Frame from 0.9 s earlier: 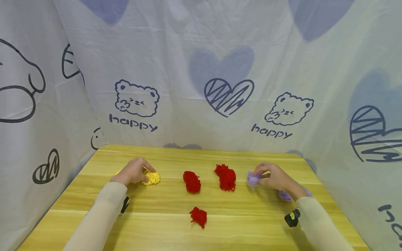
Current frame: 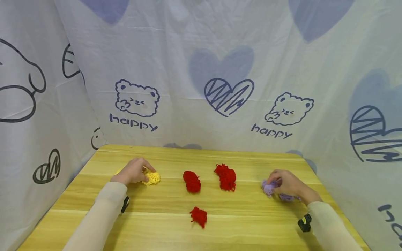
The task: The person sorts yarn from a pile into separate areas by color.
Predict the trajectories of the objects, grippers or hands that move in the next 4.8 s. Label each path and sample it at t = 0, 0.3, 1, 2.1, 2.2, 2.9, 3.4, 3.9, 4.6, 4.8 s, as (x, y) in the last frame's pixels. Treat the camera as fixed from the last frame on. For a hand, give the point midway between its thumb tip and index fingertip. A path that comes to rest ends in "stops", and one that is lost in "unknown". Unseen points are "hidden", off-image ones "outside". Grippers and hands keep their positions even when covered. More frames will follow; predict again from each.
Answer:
oval red yarn ball: (192, 182) (192, 182) (192, 182) (192, 182) (192, 182) (193, 183) (192, 184) (188, 183) (175, 188) (171, 189)
left hand: (153, 174) (153, 174) (154, 174) (179, 176) (182, 177) (196, 181) (194, 183) (188, 182) (176, 188) (172, 189)

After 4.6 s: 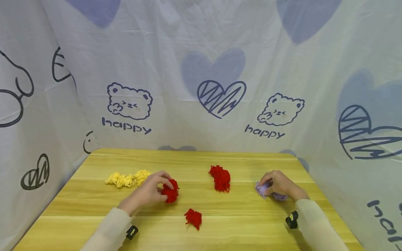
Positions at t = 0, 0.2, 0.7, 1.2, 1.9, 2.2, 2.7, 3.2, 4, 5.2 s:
oval red yarn ball: (170, 190) (165, 191) (155, 193) (141, 197) (130, 204) (127, 206) (128, 213) (134, 216) (135, 214) (137, 212)
left hand: (170, 190) (166, 191) (156, 193) (143, 197) (133, 204) (129, 206) (129, 213) (134, 216) (140, 216) (189, 211)

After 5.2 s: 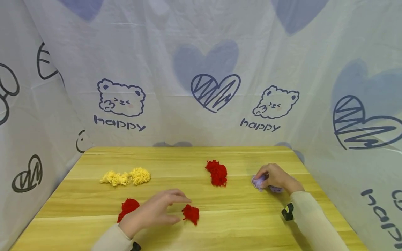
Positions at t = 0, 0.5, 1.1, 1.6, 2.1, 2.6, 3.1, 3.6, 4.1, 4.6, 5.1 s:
small red yarn clump: (191, 213) (191, 213) (192, 215) (191, 215) (187, 214) (176, 211) (166, 209) (158, 208) (151, 209) (149, 211) (149, 212)
left hand: (186, 207) (195, 208) (198, 213) (195, 214) (192, 213) (182, 210) (173, 208) (165, 206) (158, 206) (156, 209) (155, 210)

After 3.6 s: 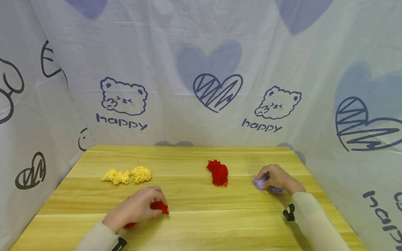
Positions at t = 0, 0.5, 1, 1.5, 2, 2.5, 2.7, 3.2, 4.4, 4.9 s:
small red yarn clump: (159, 207) (152, 207) (150, 209) (150, 210) stops
left hand: (166, 205) (160, 204) (157, 207) (156, 209) (160, 205) (179, 198) (186, 193) (200, 180) (218, 171) (218, 173)

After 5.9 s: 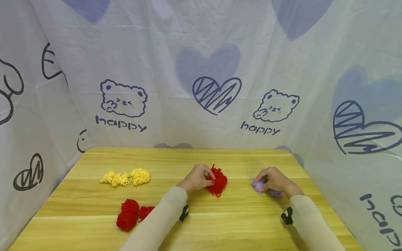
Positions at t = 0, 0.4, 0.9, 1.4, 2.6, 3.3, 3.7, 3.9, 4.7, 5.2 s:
large shaggy red yarn bundle: (216, 181) (214, 181) (207, 186) (200, 188) (176, 201) (170, 213) (169, 214) (169, 215) (167, 214) hidden
left hand: (212, 180) (210, 179) (203, 183) (195, 186) (173, 200) (167, 209) stops

